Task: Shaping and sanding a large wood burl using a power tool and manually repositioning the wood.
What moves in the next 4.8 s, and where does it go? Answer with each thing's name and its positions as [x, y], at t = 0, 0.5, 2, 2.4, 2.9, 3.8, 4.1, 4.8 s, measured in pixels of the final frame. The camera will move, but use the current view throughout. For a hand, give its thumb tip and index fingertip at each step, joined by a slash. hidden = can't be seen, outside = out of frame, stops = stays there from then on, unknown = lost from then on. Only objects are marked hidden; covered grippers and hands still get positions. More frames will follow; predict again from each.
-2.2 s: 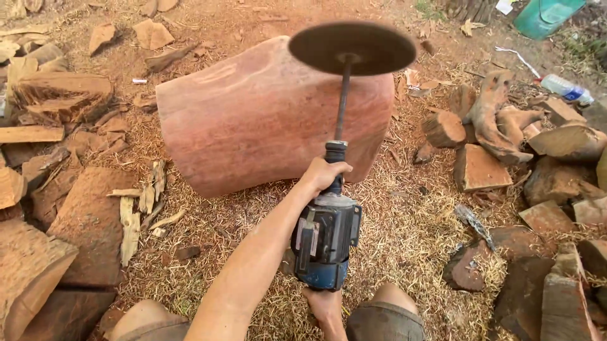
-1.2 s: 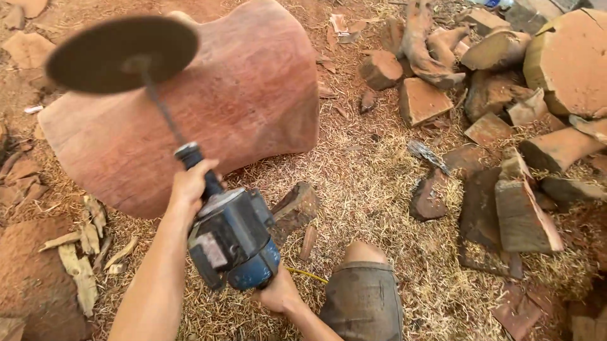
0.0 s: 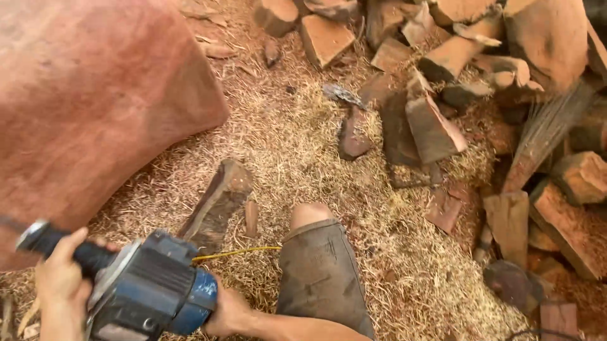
blue electric disc sander with long shaft: [128, 275] [174, 252] [180, 315] [209, 260] [209, 249] [183, 318] [172, 321] [195, 301]
left hand: [87, 228]/[85, 240] [166, 206]/[163, 212] [151, 291]/[149, 292] [201, 220]/[199, 221] [205, 208]/[202, 208] [145, 300]/[142, 298] [134, 307]/[130, 304] [163, 284]/[160, 283]
right hand: [201, 333]/[204, 274] [218, 318]/[242, 270] outside/[253, 300] [243, 327]/[249, 312] [242, 332]/[245, 326] [265, 337]/[257, 298] [259, 335]/[249, 283] [273, 332]/[266, 281]

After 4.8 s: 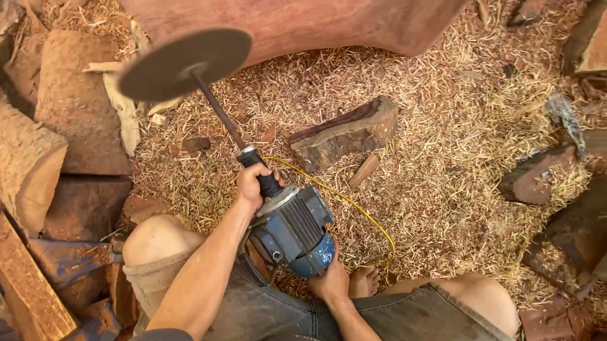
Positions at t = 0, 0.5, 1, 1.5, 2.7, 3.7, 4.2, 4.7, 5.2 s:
blue electric disc sander with long shaft: [279, 205] [286, 205] [295, 198] [355, 188] [361, 184] [302, 239] [370, 326] outside outside
left hand: [269, 172]/[266, 169] [284, 171]/[280, 166] [296, 166]/[294, 164] [380, 156]/[379, 154] [394, 158]/[395, 152] [324, 176]/[322, 183] [447, 268]/[433, 256] [489, 302]/[479, 298] outside/[531, 323]
right hand: [315, 278]/[338, 235] [314, 279]/[340, 239] [315, 275]/[341, 239] [317, 256]/[323, 258] [305, 249]/[310, 245] outside/[366, 302] outside outside outside

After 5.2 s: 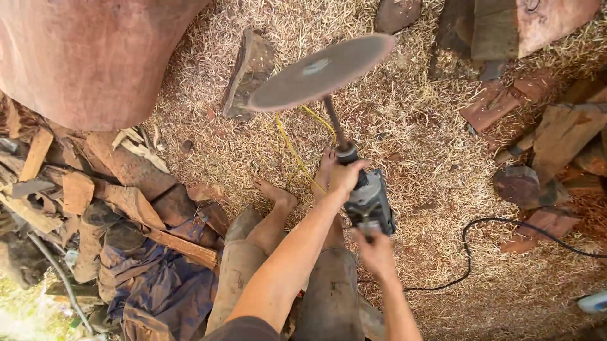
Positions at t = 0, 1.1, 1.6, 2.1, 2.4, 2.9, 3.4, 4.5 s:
blue electric disc sander with long shaft: [360, 185] [387, 160] [387, 106] [384, 96] [375, 94] [373, 92] [342, 93] [342, 93]
large reddish wood burl: [85, 52] [85, 52] [85, 52] [85, 52] [85, 52] [85, 52] [85, 52] [22, 12]
left hand: [368, 165]/[355, 157] [249, 245]/[236, 249] [242, 247]/[239, 253] [244, 247]/[240, 253] [246, 247]/[240, 252] [175, 197]/[176, 198] outside outside
right hand: [352, 229]/[351, 238] [383, 182]/[378, 194] [384, 128]/[381, 137] [384, 118]/[382, 126] [377, 111]/[379, 125] [384, 115]/[400, 110] outside outside

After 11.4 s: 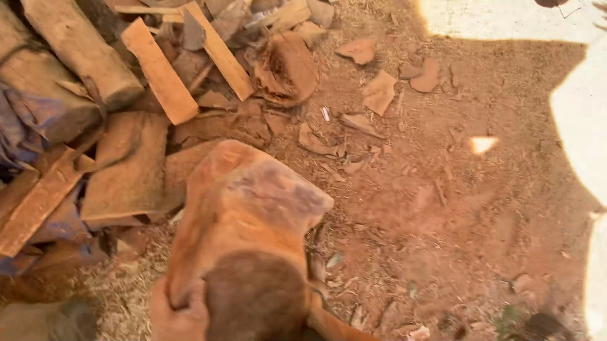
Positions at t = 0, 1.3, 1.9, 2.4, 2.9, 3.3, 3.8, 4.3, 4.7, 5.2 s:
large reddish wood burl: [249, 242] [252, 238] [253, 247] [245, 261] [272, 225] [271, 236] [271, 237] [282, 264] [257, 264] [260, 251]
left hand: [200, 280]/[167, 276] [211, 280]/[177, 277] [206, 273]/[175, 265] [205, 216]/[185, 218] [320, 215]/[284, 192] [221, 313]/[189, 329] [217, 310]/[206, 326] outside outside [219, 286]/[221, 241]
right hand: [290, 303]/[288, 317] [265, 147]/[256, 154] [282, 163]/[272, 174] [318, 189]/[313, 199] [320, 147]/[325, 148] [303, 151]/[311, 148] [260, 151]/[284, 150] [294, 171]/[294, 166] [278, 173]/[286, 168] [295, 174]/[296, 167]

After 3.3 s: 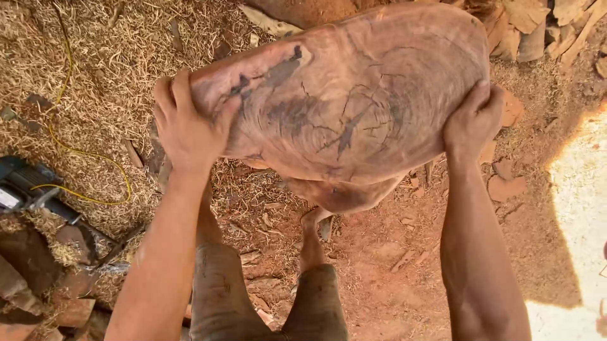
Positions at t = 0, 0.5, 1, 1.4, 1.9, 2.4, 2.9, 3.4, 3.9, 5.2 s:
large reddish wood burl: [341, 109] [336, 112] [312, 143] [286, 118] [293, 116] [300, 126] [303, 151] [288, 172] stops
left hand: [237, 99]/[189, 73] [233, 95]/[197, 97] [239, 227]/[209, 212] [198, 205]/[185, 184] [309, 57]/[338, 37] [217, 125]/[231, 143] [216, 205]/[185, 189] outside/[221, 338] outside [67, 293]/[68, 280]
right hand: [486, 77]/[475, 90] [466, 21]/[467, 56] [455, 81]/[446, 82] [442, 64]/[437, 75] [432, 91]/[449, 85] [410, 52]/[400, 64] [396, 88]/[397, 95] outside [305, 329]/[294, 311] [165, 271]/[189, 242]

